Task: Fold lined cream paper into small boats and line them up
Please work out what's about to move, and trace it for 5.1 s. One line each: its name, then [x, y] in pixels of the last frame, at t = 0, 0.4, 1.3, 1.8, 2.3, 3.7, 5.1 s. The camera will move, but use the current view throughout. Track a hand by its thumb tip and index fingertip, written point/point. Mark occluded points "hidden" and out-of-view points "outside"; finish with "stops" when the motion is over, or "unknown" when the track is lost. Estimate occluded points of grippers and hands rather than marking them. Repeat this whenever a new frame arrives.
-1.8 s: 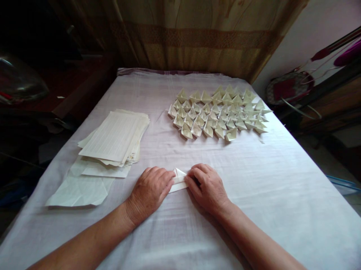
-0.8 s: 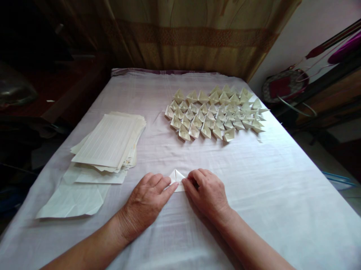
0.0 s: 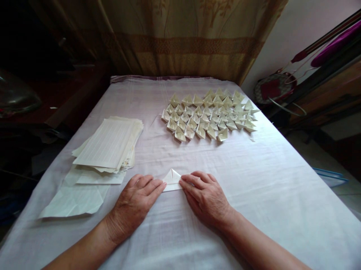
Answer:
folded cream paper: [172, 180] [172, 181] [171, 181] [178, 179] [175, 177] [178, 176] [177, 174]
left hand: [155, 190]/[166, 185] [149, 192]/[161, 186] [151, 193]/[162, 187] [171, 186]/[168, 185] [167, 181]/[166, 188] [176, 172]/[180, 165] [165, 184]/[175, 178]
right hand: [186, 189]/[178, 183] [188, 189]/[180, 182] [185, 198]/[178, 182] [189, 192]/[185, 178] [186, 183]/[179, 177] [185, 181]/[184, 180] [186, 183]/[181, 180]

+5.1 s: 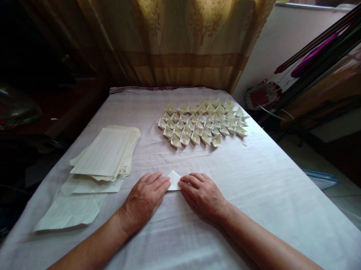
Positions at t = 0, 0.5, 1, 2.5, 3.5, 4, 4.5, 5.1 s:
left hand: [162, 190]/[172, 185] [165, 185]/[164, 187] [163, 180]/[161, 184] [161, 181]/[161, 183] [159, 182]/[156, 183] [160, 184]/[159, 179] [162, 186]/[165, 186] [173, 191]/[170, 191]
right hand: [182, 189]/[177, 186] [184, 182]/[183, 185] [184, 178]/[186, 184] [189, 180]/[188, 180] [178, 195]/[171, 185] [178, 194]/[171, 186] [185, 186]/[177, 176] [183, 187]/[177, 190]

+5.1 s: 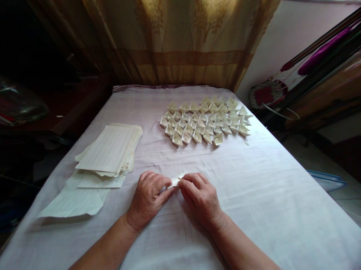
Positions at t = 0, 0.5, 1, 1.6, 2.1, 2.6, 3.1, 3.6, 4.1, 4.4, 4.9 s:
folded cream paper: [175, 181] [177, 176] [173, 178] [175, 184] [173, 184] [172, 182] [168, 180] [168, 180] [169, 181] [171, 181] [171, 178]
left hand: [174, 188]/[170, 188] [169, 187]/[170, 186] [166, 185]/[162, 176] [170, 186]/[168, 181] [172, 179]/[164, 178] [176, 184]/[169, 179] [170, 181]/[162, 172] [171, 181]/[163, 172] [172, 183]/[164, 174] [165, 180]/[167, 182] [160, 174]/[160, 178]
right hand: [184, 184]/[177, 187] [185, 183]/[178, 185] [185, 188]/[182, 180] [182, 180]/[185, 180] [183, 179]/[181, 178] [180, 180]/[183, 181] [178, 182]/[175, 182] [176, 186]/[173, 187] [181, 184]/[179, 191] [186, 181]/[187, 189] [185, 177]/[186, 183]

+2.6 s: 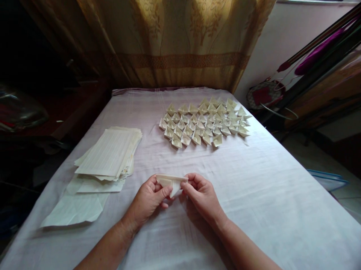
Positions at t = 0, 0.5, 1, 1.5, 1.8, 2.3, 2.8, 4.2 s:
left hand: [176, 187]/[169, 181] [170, 184]/[162, 175] [171, 183]/[163, 175] [172, 186]/[164, 177] [165, 183]/[167, 184] [160, 177]/[160, 180] [163, 176]/[159, 178] [158, 183]/[166, 182]
right hand: [180, 182]/[183, 183] [178, 185]/[175, 185] [176, 189]/[173, 190] [181, 186]/[180, 193] [186, 183]/[187, 191] [185, 179]/[186, 185] [186, 177]/[186, 171] [184, 186]/[177, 181]

